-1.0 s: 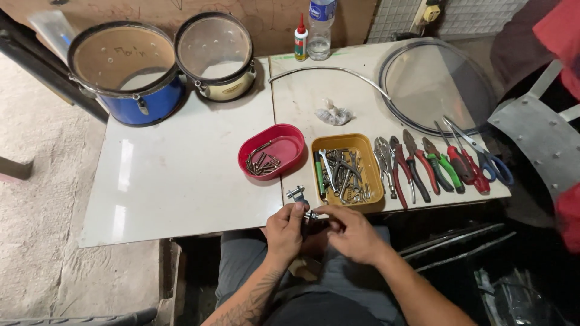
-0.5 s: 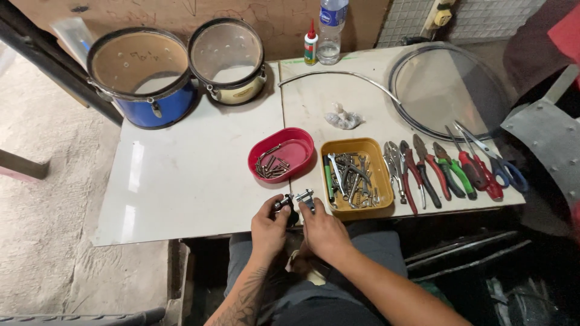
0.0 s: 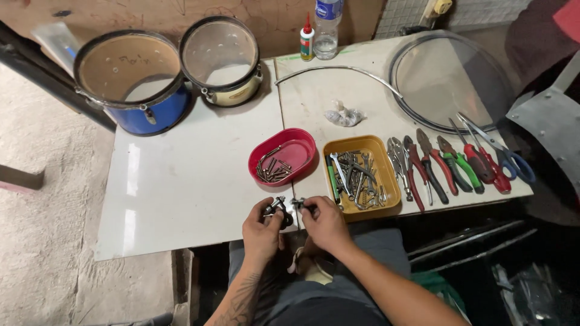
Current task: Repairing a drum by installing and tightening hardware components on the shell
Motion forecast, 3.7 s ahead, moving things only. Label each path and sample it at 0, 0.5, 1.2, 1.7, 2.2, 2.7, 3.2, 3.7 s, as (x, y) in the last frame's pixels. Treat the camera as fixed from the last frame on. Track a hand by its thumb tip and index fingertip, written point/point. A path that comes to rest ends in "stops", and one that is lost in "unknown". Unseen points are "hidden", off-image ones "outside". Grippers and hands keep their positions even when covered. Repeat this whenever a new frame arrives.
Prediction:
chrome drum bracket with bolt: (300, 204) (304, 205) (356, 253) (400, 238) (392, 233) (364, 242) (357, 240) (359, 242)
black and chrome knob fitting: (277, 211) (295, 210) hidden hidden hidden hidden hidden hidden
red oval tray of screws: (282, 157) (282, 157) (282, 157) (282, 157) (280, 159) (279, 172) (265, 172) (268, 168)
yellow tray of wrenches: (361, 176) (361, 176) (361, 176) (360, 176) (361, 180) (350, 177) stops
left hand: (278, 213)/(272, 202) (302, 216)/(295, 195) (314, 196)/(314, 185) (361, 193)/(372, 177) (255, 163)/(243, 164) (247, 185)/(244, 186) (234, 193)/(229, 189) (240, 188)/(234, 184)
right hand: (303, 212)/(306, 205) (309, 212)/(298, 196) (354, 234)/(344, 235) (399, 218)/(391, 212) (390, 215)/(386, 206) (360, 226)/(358, 214) (354, 226)/(352, 213) (355, 226)/(352, 213)

